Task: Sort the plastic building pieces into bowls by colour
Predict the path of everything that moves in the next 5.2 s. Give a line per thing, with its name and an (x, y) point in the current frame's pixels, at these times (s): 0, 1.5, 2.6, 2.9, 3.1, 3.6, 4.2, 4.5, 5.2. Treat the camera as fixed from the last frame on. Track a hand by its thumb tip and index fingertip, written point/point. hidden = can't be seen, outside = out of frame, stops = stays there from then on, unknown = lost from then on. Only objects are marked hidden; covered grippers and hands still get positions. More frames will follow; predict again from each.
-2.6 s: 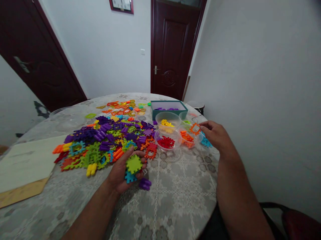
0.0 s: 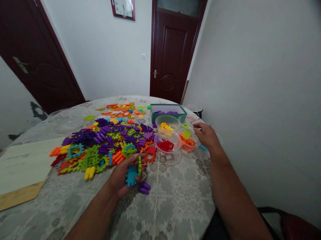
solid blue gear: (131, 176) (132, 180) (127, 171) (137, 163) (157, 149) hidden hidden hidden hidden
purple double-peg piece: (144, 189) (144, 189) (144, 189) (144, 189) (144, 189) (144, 189) (144, 189) (144, 189) (146, 182)
left hand: (139, 158)/(142, 155) (144, 161)/(141, 160) (120, 148)/(133, 154) (123, 148)/(138, 154) (127, 148)/(142, 152) (141, 165)/(138, 155) (134, 205)/(120, 174) (145, 201)/(131, 166) (147, 187)/(139, 161)
right hand: (195, 129)/(192, 126) (150, 162)/(147, 162) (128, 191)/(125, 179) (142, 173)/(137, 166) (166, 148)/(160, 145) (214, 131)/(213, 127) (158, 178)/(150, 167) (153, 173)/(146, 162) (152, 178)/(139, 176)

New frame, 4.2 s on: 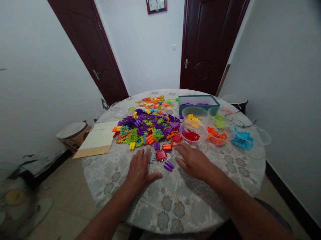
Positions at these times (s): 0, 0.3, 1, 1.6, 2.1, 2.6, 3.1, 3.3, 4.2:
purple double-peg piece: (169, 166) (169, 166) (170, 160) (168, 160) (167, 159) (167, 157) (167, 156) (168, 156) hidden
purple double-peg piece: (157, 145) (157, 145) (161, 145) (164, 145) (159, 142) (154, 140) (149, 138) hidden hidden
left hand: (160, 174)/(151, 150) (168, 175)/(158, 145) (170, 165)/(165, 143) (164, 150)/(166, 145) (162, 145)/(166, 144) (160, 157)/(165, 145) (149, 144)/(150, 135) (149, 143)/(149, 134) (166, 139)/(161, 130)
right hand: (180, 159)/(174, 149) (176, 156)/(170, 145) (175, 159)/(164, 154) (171, 160)/(165, 152) (164, 160)/(160, 154) (163, 159)/(160, 155) (166, 160)/(162, 152) (166, 159)/(162, 152) (167, 160)/(165, 159)

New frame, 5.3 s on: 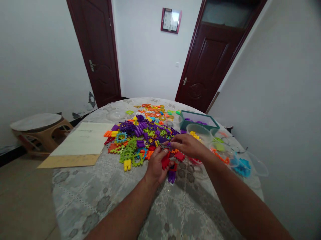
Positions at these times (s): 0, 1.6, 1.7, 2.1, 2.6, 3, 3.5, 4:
solid red gear: (166, 162) (168, 164) (167, 164) (169, 164) (168, 164) (171, 161) (180, 161) (193, 162)
orange double-peg piece: hidden (172, 155) (171, 154) (173, 154) (202, 150) (232, 148) hidden hidden
purple double-peg piece: (167, 144) (194, 118) (195, 117) hidden hidden hidden hidden hidden
left hand: (169, 150)/(167, 143) (171, 158)/(174, 147) (170, 159)/(174, 147) (171, 161)/(176, 145) (174, 155)/(176, 148) (171, 159)/(177, 147) (181, 159)/(177, 152) (184, 162)/(181, 160)
right hand: (172, 142)/(171, 143) (198, 119)/(195, 116) (201, 116)/(198, 111) (175, 157)/(170, 152) (207, 152)/(200, 148) (237, 152)/(231, 145) (221, 154)/(214, 150) (200, 162)/(194, 157)

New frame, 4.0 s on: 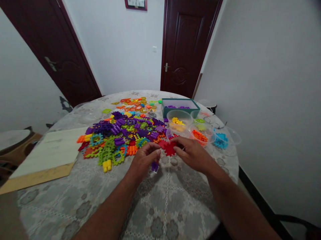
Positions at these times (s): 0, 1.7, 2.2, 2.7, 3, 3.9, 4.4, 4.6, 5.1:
purple double-peg piece: (154, 167) hidden hidden hidden hidden hidden hidden (146, 155) (152, 154)
solid dark purple gear: hidden (159, 149) (182, 132) (197, 136) (186, 142) (180, 126) hidden hidden hidden
red-orange ring gear: hidden (148, 151) (152, 149) (155, 149) (153, 151) (155, 146) (156, 146) (158, 149) (205, 126)
left hand: (160, 151)/(159, 150) (158, 153)/(154, 155) (156, 148)/(155, 149) (157, 152)/(157, 149) (156, 150)/(154, 150) (155, 148)/(153, 146) (156, 149)/(155, 147) (159, 152)/(159, 147) (155, 163)/(161, 146)
right hand: (176, 148)/(170, 144) (165, 150)/(163, 146) (188, 137)/(189, 136) (203, 135)/(201, 138) (191, 139)/(190, 142) (184, 123)/(184, 125) (168, 131)/(166, 130) (163, 148)/(159, 149) (210, 126)/(208, 125)

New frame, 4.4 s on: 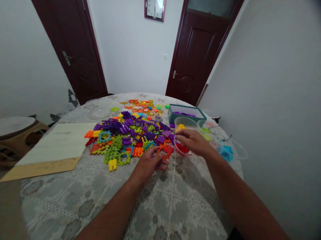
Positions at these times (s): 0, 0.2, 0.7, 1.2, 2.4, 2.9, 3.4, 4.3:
purple double-peg piece: hidden (156, 158) (161, 159) (165, 156) (213, 138) (197, 108) hidden hidden
red-orange ring gear: (165, 151) (167, 154) (214, 136) (212, 140) hidden hidden hidden hidden
left hand: (166, 154)/(164, 151) (169, 157)/(167, 151) (163, 167)/(170, 151) (173, 161)/(170, 156) (166, 160)/(166, 161) (153, 150)/(151, 140) (153, 155)/(144, 138) (152, 158)/(154, 142)
right hand: (178, 136)/(176, 136) (173, 153)/(169, 154) (219, 137)/(217, 136) (221, 138)/(218, 137) (214, 140)/(211, 135) (200, 113)/(200, 109) (165, 155)/(159, 143) (160, 157)/(155, 145)

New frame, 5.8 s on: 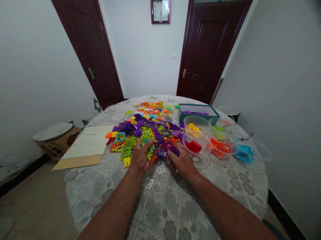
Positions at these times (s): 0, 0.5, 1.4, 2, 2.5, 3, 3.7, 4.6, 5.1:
bunch of green and blue pieces: (147, 141) (156, 146) (156, 147) (158, 148) (158, 148) (160, 148) (162, 151) (166, 155) (167, 155)
purple building piece: (173, 150) (169, 151) (199, 107) hidden hidden hidden hidden hidden hidden
left hand: (153, 139)/(148, 136) (164, 145)/(158, 140) (163, 145)/(158, 138) (163, 146)/(161, 140) (164, 145)/(160, 139) (165, 146)/(161, 139) (168, 149)/(163, 140) (172, 152)/(171, 145) (174, 153)/(172, 145)
right hand: (168, 152)/(169, 152) (165, 156)/(166, 158) (200, 109)/(200, 103) (173, 151)/(169, 146) (185, 137)/(180, 132) (181, 133)/(178, 131) (180, 148)/(178, 145) (178, 151)/(174, 145) (183, 150)/(180, 146)

